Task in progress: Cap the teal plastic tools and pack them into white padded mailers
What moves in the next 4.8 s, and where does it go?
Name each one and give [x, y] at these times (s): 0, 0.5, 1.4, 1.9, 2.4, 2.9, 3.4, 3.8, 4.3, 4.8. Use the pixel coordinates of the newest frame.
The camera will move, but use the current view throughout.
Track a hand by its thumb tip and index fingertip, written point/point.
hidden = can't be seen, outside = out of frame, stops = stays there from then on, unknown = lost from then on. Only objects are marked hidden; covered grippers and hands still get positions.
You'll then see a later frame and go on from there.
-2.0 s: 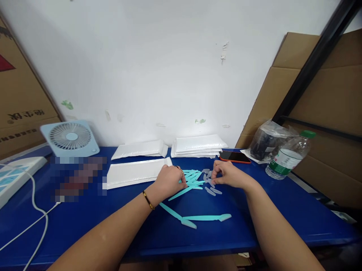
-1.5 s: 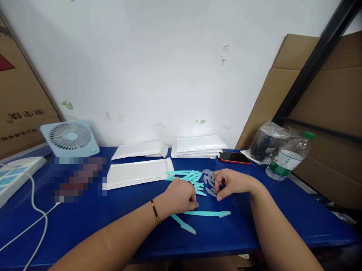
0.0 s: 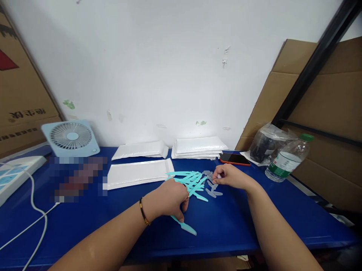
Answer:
teal plastic tool: [180, 221] [189, 209] hidden hidden hidden hidden hidden hidden hidden hidden
teal plastic tool: hidden hidden hidden hidden hidden hidden hidden [188, 189] [181, 170] [179, 168]
clear plastic cap: hidden hidden [209, 182] [205, 166] [206, 165] [203, 167] [199, 175] hidden hidden hidden
clear plastic cap: hidden hidden hidden hidden hidden hidden hidden [212, 186] [212, 174] [212, 165]
left hand: [186, 219]/[185, 212] [189, 210]/[186, 208] [194, 175]/[192, 180] [190, 174]/[193, 182] [188, 174]/[192, 185] [188, 175]/[192, 187] [192, 180]/[194, 191] [192, 195]/[187, 192] [185, 173]/[180, 178] [184, 173]/[177, 176]
right hand: [214, 182]/[214, 181] [203, 209]/[204, 203] [212, 196]/[211, 192] [211, 167]/[208, 167] [212, 165]/[209, 165] [210, 171]/[207, 167] [203, 176]/[199, 174] [216, 186]/[216, 185] [216, 175]/[216, 176] [218, 163]/[214, 162]

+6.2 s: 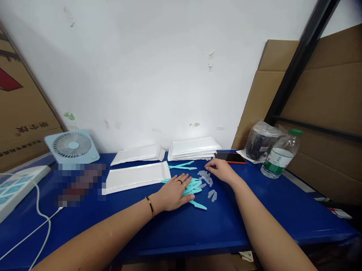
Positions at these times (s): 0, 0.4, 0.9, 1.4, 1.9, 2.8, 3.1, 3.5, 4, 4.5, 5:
teal plastic tool: hidden [183, 187] [179, 170] [179, 172] [182, 170] hidden hidden hidden hidden hidden hidden
teal plastic tool: hidden hidden hidden hidden hidden hidden hidden hidden [185, 191] [181, 178] [182, 178]
clear plastic cap: hidden [201, 173] [200, 165] [195, 167] [196, 168] hidden hidden hidden hidden hidden hidden
clear plastic cap: hidden hidden hidden hidden hidden hidden hidden hidden [202, 173] [198, 175] [193, 177]
left hand: [194, 200]/[194, 180] [184, 187]/[183, 186] [178, 171]/[177, 172] [178, 173]/[177, 175] [182, 176]/[182, 171] [179, 176]/[179, 178] [179, 177]/[179, 179] [181, 178]/[181, 179] [189, 193]/[185, 190] [183, 180]/[180, 179] [185, 180]/[181, 179]
right hand: [208, 168]/[204, 168] [202, 172]/[202, 173] [201, 164]/[202, 165] [199, 169]/[199, 167] [197, 169]/[197, 168] [204, 179]/[202, 179] [200, 183]/[201, 183] [196, 180]/[196, 180] [205, 174]/[203, 174] [201, 175]/[201, 175] [196, 178]/[197, 177]

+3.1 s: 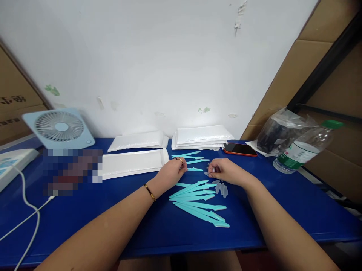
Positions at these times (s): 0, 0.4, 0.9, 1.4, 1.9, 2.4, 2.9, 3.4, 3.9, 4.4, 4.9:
teal plastic tool: hidden hidden [193, 184] [188, 169] [189, 170] hidden hidden hidden hidden hidden hidden
teal plastic tool: hidden hidden hidden [196, 186] [196, 186] [196, 186] [190, 173] [188, 168] [190, 168] hidden hidden
teal plastic tool: hidden hidden hidden hidden hidden hidden [187, 183] [187, 183] [187, 183] [190, 183] [189, 175]
clear plastic cap: hidden hidden [211, 165] [208, 167] [203, 169] hidden hidden hidden hidden hidden hidden
clear plastic cap: hidden hidden hidden hidden hidden [213, 165] [212, 163] [208, 164] [206, 166] hidden hidden
clear plastic cap: hidden hidden hidden hidden hidden hidden hidden hidden hidden [212, 177] [210, 166]
left hand: [186, 169]/[186, 170] [189, 169]/[188, 170] [198, 187]/[193, 183] [191, 172]/[186, 170] [193, 172]/[188, 170] [195, 177]/[193, 171] [188, 172]/[186, 176] [188, 167]/[184, 171] [190, 167]/[185, 172] [191, 185]/[189, 181] [187, 173]/[185, 178]
right hand: [209, 176]/[210, 175] [205, 173]/[205, 172] [215, 166]/[213, 166] [210, 167]/[211, 167] [205, 170]/[206, 169] [214, 161]/[214, 162] [215, 164]/[216, 164] [211, 165]/[211, 164] [208, 167]/[207, 165] [212, 177]/[214, 176] [213, 164]/[213, 163]

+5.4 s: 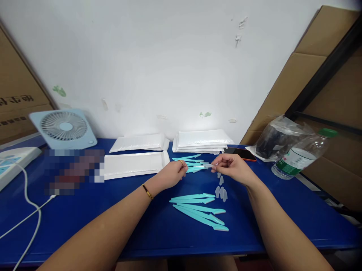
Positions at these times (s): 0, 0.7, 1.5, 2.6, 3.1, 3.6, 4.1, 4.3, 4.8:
teal plastic tool: [193, 196] [193, 196] [192, 183] [189, 177] hidden hidden hidden hidden hidden
teal plastic tool: [192, 201] [192, 201] [192, 201] [192, 201] [193, 173] [193, 173] [193, 171] [192, 170] [194, 172]
clear plastic cap: hidden hidden [223, 183] [223, 183] [213, 167] [208, 170] [208, 168] [210, 167] [206, 170]
left hand: [189, 168]/[186, 174] [187, 166]/[184, 173] [192, 183]/[188, 185] [194, 182]/[192, 174] [190, 172]/[189, 178] [190, 169]/[187, 177] [189, 168]/[186, 174] [189, 167]/[185, 174] [192, 169]/[187, 177]
right hand: [214, 167]/[213, 165] [211, 170]/[209, 168] [216, 168]/[218, 169] [219, 174]/[219, 173] [218, 169]/[218, 169] [213, 170]/[213, 171] [215, 168]/[214, 171] [215, 167]/[214, 169] [212, 169]/[210, 172]

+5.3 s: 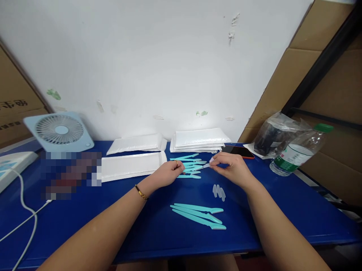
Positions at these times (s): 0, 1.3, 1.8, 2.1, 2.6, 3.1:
teal plastic tool: [198, 208] [190, 173] [189, 171] [188, 171] [189, 170] hidden
teal plastic tool: [196, 213] [196, 213] [196, 213] [196, 213] [196, 213] [190, 189]
clear plastic cap: [215, 190] [209, 170] [206, 172] [207, 170] [202, 170] hidden
clear plastic cap: [219, 191] [219, 191] [219, 191] [219, 191] [219, 191] [213, 184]
left hand: [187, 167]/[182, 174] [183, 173]/[183, 176] [183, 170]/[182, 173] [181, 169]/[181, 172] [184, 171]/[186, 169] [189, 191]/[188, 191]
right hand: [213, 165]/[212, 168] [214, 170]/[213, 171] [210, 171]/[209, 172] [212, 169]/[211, 170] [207, 171]/[206, 169] [214, 185]/[215, 184]

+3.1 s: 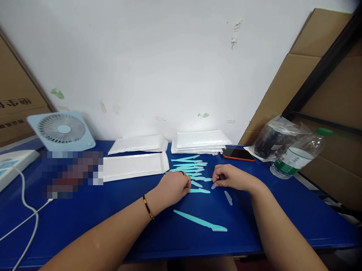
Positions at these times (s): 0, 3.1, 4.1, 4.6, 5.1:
teal plastic tool: [191, 190] [187, 179] hidden hidden hidden
teal plastic tool: [200, 221] [200, 221] [182, 165] [186, 172] hidden
clear plastic cap: [228, 198] [228, 198] [204, 163] [198, 172] hidden
left hand: [190, 192]/[189, 192] [192, 183]/[193, 176] [179, 161]/[175, 170] [185, 168]/[183, 174] [190, 182]/[188, 163]

